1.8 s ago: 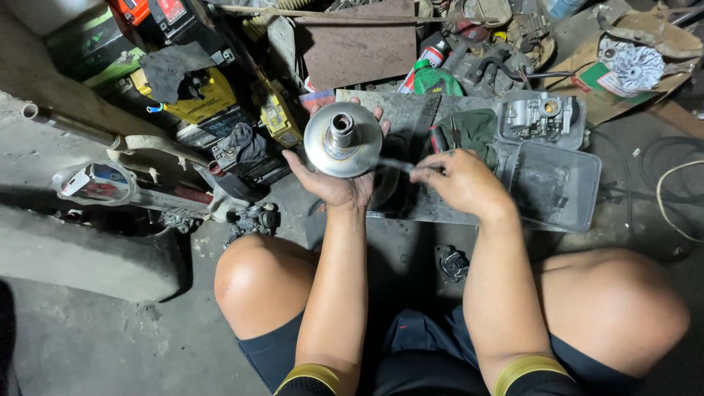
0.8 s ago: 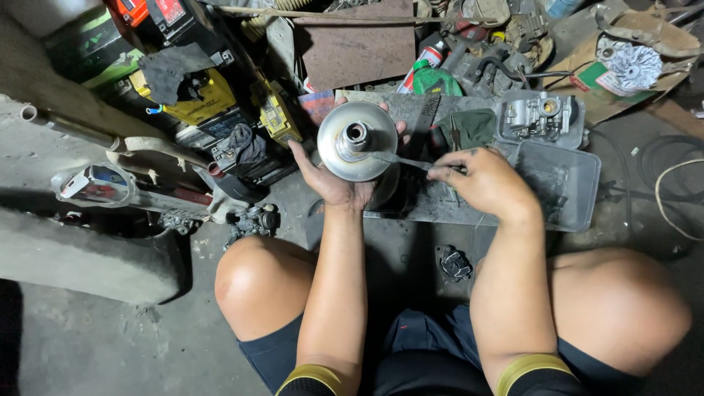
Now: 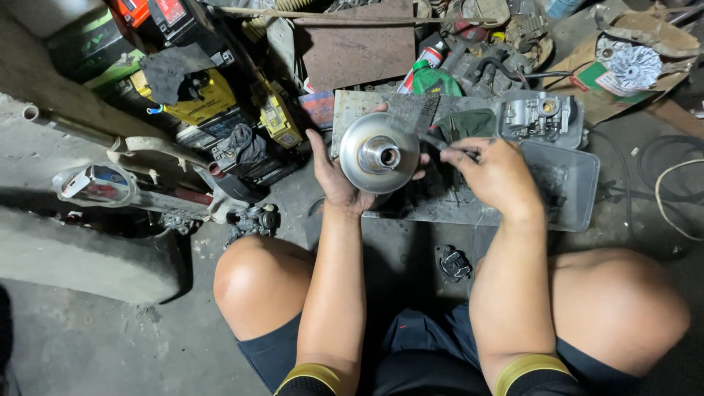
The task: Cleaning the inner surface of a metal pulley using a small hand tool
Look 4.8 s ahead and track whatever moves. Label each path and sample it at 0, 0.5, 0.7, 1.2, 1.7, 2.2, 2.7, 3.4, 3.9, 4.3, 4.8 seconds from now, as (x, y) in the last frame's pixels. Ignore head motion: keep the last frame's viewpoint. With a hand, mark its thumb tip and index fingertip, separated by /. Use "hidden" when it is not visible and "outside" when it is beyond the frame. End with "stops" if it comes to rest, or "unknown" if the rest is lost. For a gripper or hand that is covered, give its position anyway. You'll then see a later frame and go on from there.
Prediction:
silver metal pulley with hub: (380, 153) (387, 158) (389, 161) (393, 161) (388, 155) (387, 155) (376, 152) (367, 150) (363, 147) (357, 142) (353, 140)
gray toothbrush: (437, 143) (439, 142) (424, 159) (428, 153) (417, 139) (411, 149) (418, 139) (428, 139) (414, 150) (416, 155) (399, 178)
left hand: (308, 132)/(384, 104) (313, 132)/(398, 109) (317, 132)/(402, 114) (326, 126)/(405, 113) (322, 130)/(397, 105) (327, 136)/(392, 109) (317, 141)/(373, 102) (306, 146)/(358, 103) (304, 147)/(353, 101) (293, 144)/(340, 97) (292, 151)/(332, 104)
right hand: (448, 154)/(449, 152) (450, 154)/(451, 154) (442, 165)/(440, 165) (439, 160)/(435, 163) (436, 157)/(430, 159) (433, 163)/(430, 165) (438, 156)/(434, 161) (437, 150)/(435, 154) (425, 159)/(423, 163) (436, 161)/(434, 160) (416, 182)/(417, 177)

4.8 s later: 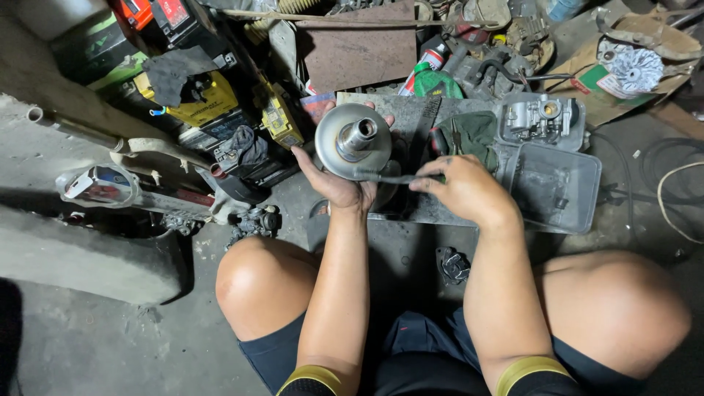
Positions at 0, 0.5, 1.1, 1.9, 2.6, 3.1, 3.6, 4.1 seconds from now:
gray toothbrush: (399, 179) (399, 175) (395, 178) (399, 174) (418, 148) (395, 180) (416, 161) (421, 147)
left hand: (293, 152)/(332, 105) (298, 154)/(341, 103) (289, 160)/(322, 108) (291, 150)/(318, 106) (293, 153)/(328, 107) (287, 156)/(318, 110) (285, 156)/(323, 108) (290, 149)/(343, 99)
right hand: (416, 183)/(417, 178) (414, 179)/(413, 174) (414, 183)/(410, 184) (421, 182)/(417, 195) (434, 159)/(436, 156) (409, 186)/(409, 190) (427, 171)/(428, 168) (435, 160)/(436, 162)

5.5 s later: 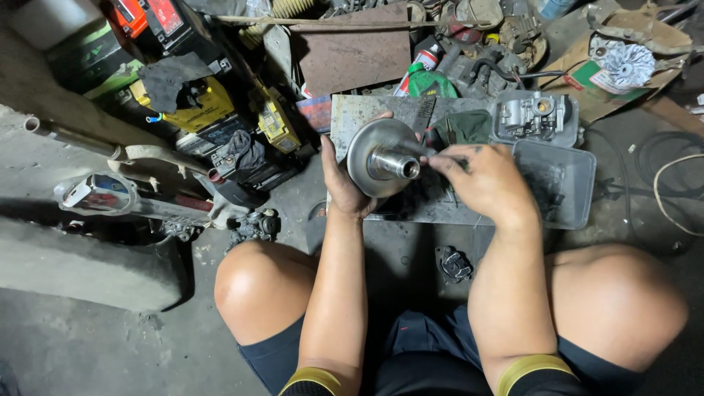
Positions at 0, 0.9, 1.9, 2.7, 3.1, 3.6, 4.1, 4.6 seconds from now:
silver metal pulley with hub: (384, 158) (381, 159) (377, 157) (381, 162) (370, 160) (364, 154) (364, 144) (363, 140)
gray toothbrush: (421, 155) (423, 147) (428, 143) (431, 145) (429, 175) (423, 164) (424, 157) (412, 170)
left hand: (319, 135)/(391, 109) (327, 140)/(387, 112) (320, 143)/(370, 112) (309, 134)/(396, 117) (292, 133)/(385, 116) (283, 132)/(378, 107) (291, 130)/(367, 99) (293, 132)/(354, 97)
right hand: (438, 157)/(438, 165) (441, 161)/(439, 174) (442, 161)/(441, 176) (454, 144)/(444, 147) (450, 175)/(447, 180) (447, 165)/(441, 171) (443, 161)/(440, 167) (432, 168)/(428, 176)

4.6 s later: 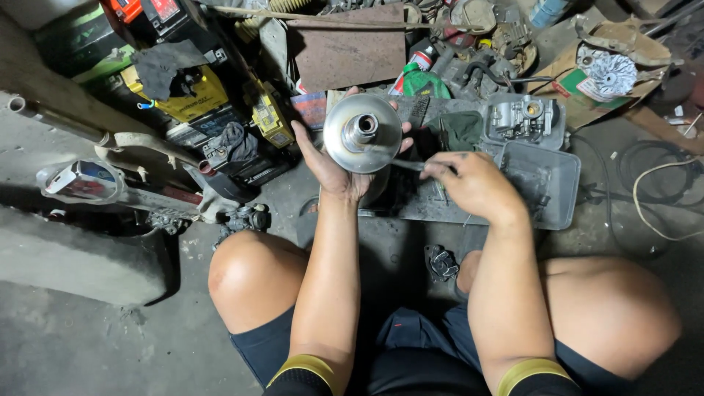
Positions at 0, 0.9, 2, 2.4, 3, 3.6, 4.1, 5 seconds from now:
silver metal pulley with hub: (363, 133) (357, 131) (350, 132) (351, 134) (337, 133) (347, 134) (351, 135) (357, 142)
gray toothbrush: (410, 165) (407, 167) (394, 166) (398, 165) (407, 143) (398, 171) (418, 150) (417, 135)
left hand: (293, 121)/(356, 89) (289, 129)/(342, 87) (292, 135)/(331, 93) (292, 135)/(330, 94) (282, 145)/(310, 103) (285, 143)/(320, 101) (293, 133)/(340, 95) (294, 135)/(338, 106)
right hand: (431, 163)/(426, 171) (432, 171)/(426, 182) (416, 167)/(413, 170) (419, 166)/(417, 182) (428, 155)/(419, 170) (419, 173)/(416, 186) (435, 158)/(430, 169) (435, 146)/(429, 159)

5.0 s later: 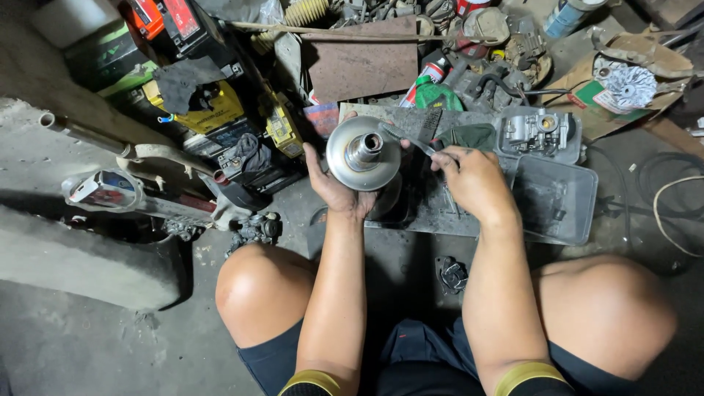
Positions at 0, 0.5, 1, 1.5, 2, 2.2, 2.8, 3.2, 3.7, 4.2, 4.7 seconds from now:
silver metal pulley with hub: (363, 153) (361, 152) (367, 155) (371, 156) (375, 159) (377, 160) (386, 168) (386, 164) (385, 159) (380, 156) (375, 154)
gray toothbrush: (422, 146) (420, 149) (416, 156) (421, 149) (426, 146) (410, 159) (406, 162) (420, 148) (416, 156) (413, 151) (406, 157)
left hand: (301, 147)/(344, 118) (298, 146)/(346, 111) (303, 144)/(358, 110) (308, 149)/(360, 116) (318, 146)/(368, 115) (321, 144)/(375, 113) (332, 135)/(391, 126) (332, 137)/(378, 130) (333, 140)/(391, 114) (327, 136)/(372, 120) (317, 142)/(379, 111)
right hand: (440, 157)/(434, 169) (442, 161)/(435, 173) (434, 164)/(426, 175) (436, 159)/(429, 170) (440, 155)/(434, 173) (425, 163)/(418, 179) (432, 165)/(423, 172) (437, 159)/(435, 168) (433, 166)/(424, 181) (434, 162)/(427, 175) (427, 167)/(418, 186)

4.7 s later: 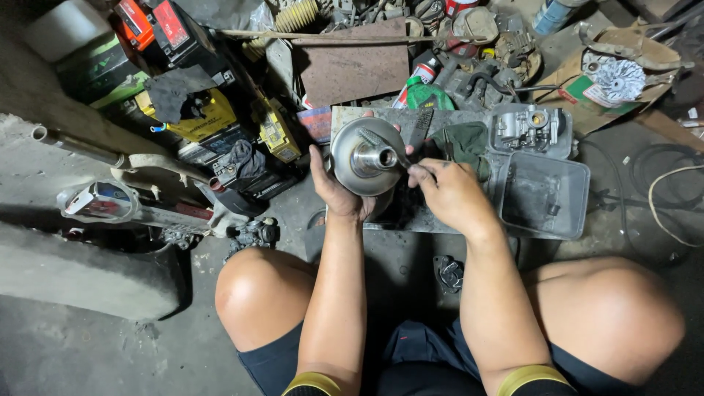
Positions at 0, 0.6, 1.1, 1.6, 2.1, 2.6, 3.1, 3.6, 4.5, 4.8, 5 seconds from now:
silver metal pulley with hub: (368, 156) (363, 155) (362, 155) (361, 153) (357, 154) (352, 151) (358, 150) (369, 154) (352, 155) stops
gray toothbrush: (400, 158) (421, 144) (417, 147) (411, 160) (419, 162) (402, 177) (390, 191) (389, 178) (391, 163) (400, 173) (398, 174)
left hand: (309, 146)/(371, 113) (303, 148)/(362, 112) (296, 149)/(351, 116) (298, 144)/(362, 112) (294, 147)/(356, 110) (289, 150)/(339, 110) (292, 157)/(341, 110) (305, 158)/(356, 112) (311, 154)/(328, 126) (305, 153)/(316, 126) (303, 152)/(317, 124)
right hand: (421, 168)/(413, 187) (436, 154)/(430, 169) (433, 157)/(428, 177) (436, 168)/(427, 187) (442, 169)/(435, 176) (426, 179)/(421, 183) (412, 191)/(406, 204) (409, 182)/(402, 194) (406, 172)/(404, 179) (425, 187)/(429, 190) (421, 180)/(423, 183)

